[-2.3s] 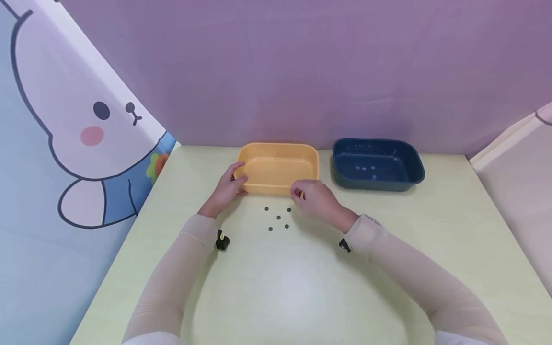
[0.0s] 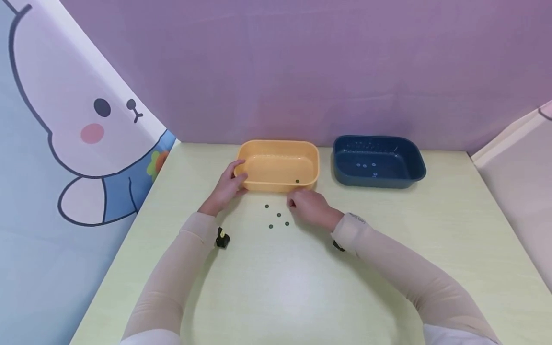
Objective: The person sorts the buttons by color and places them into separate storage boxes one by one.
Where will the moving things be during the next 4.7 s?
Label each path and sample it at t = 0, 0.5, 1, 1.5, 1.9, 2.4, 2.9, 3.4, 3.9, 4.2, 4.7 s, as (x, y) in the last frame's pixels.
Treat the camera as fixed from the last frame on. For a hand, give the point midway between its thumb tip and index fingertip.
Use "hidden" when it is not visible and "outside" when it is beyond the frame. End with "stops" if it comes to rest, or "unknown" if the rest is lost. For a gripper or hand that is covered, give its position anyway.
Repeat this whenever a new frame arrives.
small dark green button: (290, 205) (289, 202) (287, 199) (285, 190) (285, 182) (283, 175) (281, 170) (283, 168) hidden hidden hidden
right hand: (290, 208) (288, 204) (284, 200) (282, 190) (283, 184) (282, 173) (280, 168) (282, 165) (283, 166) (280, 169) (277, 182)

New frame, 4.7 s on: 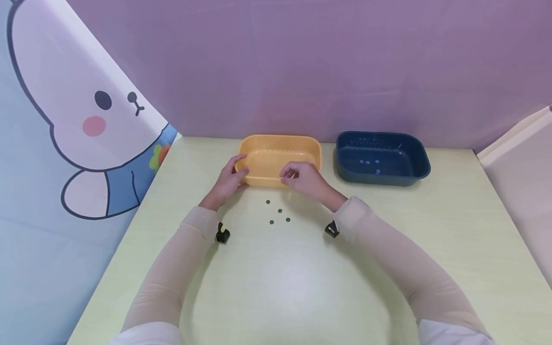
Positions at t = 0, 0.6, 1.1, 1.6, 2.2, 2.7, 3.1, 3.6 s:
right hand: (279, 179) (276, 197) (277, 207) (279, 211) stops

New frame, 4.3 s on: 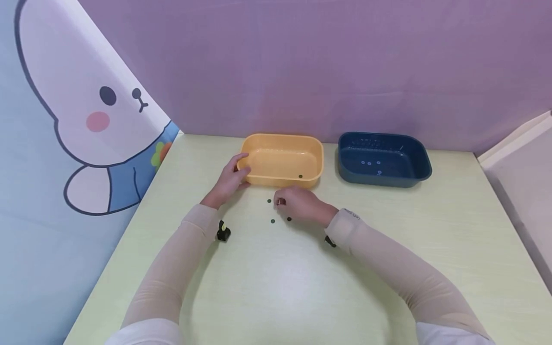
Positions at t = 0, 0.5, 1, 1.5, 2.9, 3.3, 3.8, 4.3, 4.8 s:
small dark green button: (275, 206) (274, 196) (273, 184) (279, 166) (283, 173) stops
right hand: (275, 208) (272, 198) (271, 186) (277, 166) (288, 155) (284, 182) (288, 208) (287, 218) (288, 217)

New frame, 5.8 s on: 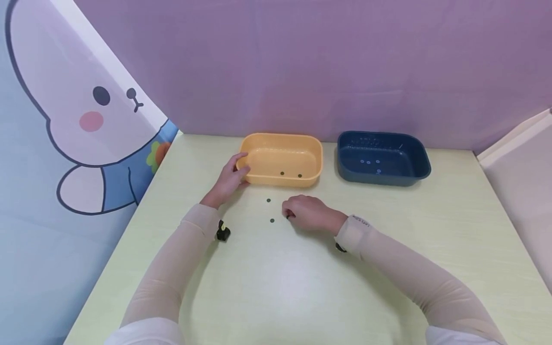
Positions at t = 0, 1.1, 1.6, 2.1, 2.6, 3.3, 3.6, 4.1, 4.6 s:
small dark green button: (287, 217) (285, 219) (286, 219) (285, 216) (283, 205) (284, 181) (286, 175) (289, 171) (289, 167)
right hand: (287, 218) (286, 219) (286, 219) (286, 216) (283, 204) (282, 182) (286, 176) (288, 172) (288, 168)

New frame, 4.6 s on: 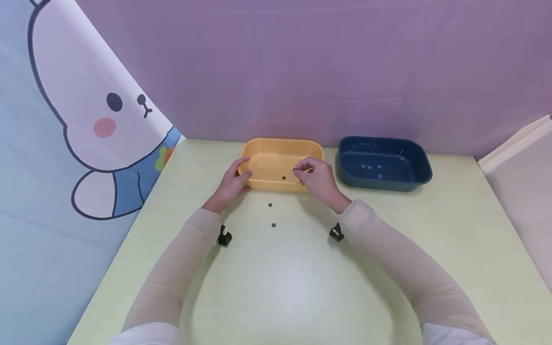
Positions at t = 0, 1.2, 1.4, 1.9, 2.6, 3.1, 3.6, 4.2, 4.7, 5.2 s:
small dark green button: (294, 170) (289, 157) (287, 154) (288, 166) (295, 166) stops
right hand: (293, 171) (288, 156) (286, 153) (289, 152) (279, 169) (270, 194) (270, 205) stops

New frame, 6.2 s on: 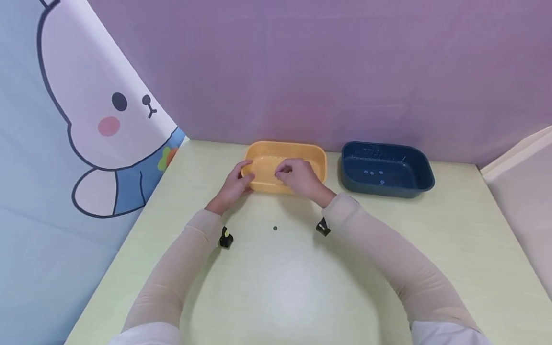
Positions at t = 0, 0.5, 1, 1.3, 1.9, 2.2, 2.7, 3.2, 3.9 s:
small dark green button: (276, 175) (285, 164) (287, 159) (287, 160) (288, 172) stops
right hand: (273, 175) (284, 164) (286, 160) (286, 159) (286, 160) (286, 164) (283, 171) (277, 179) (272, 201)

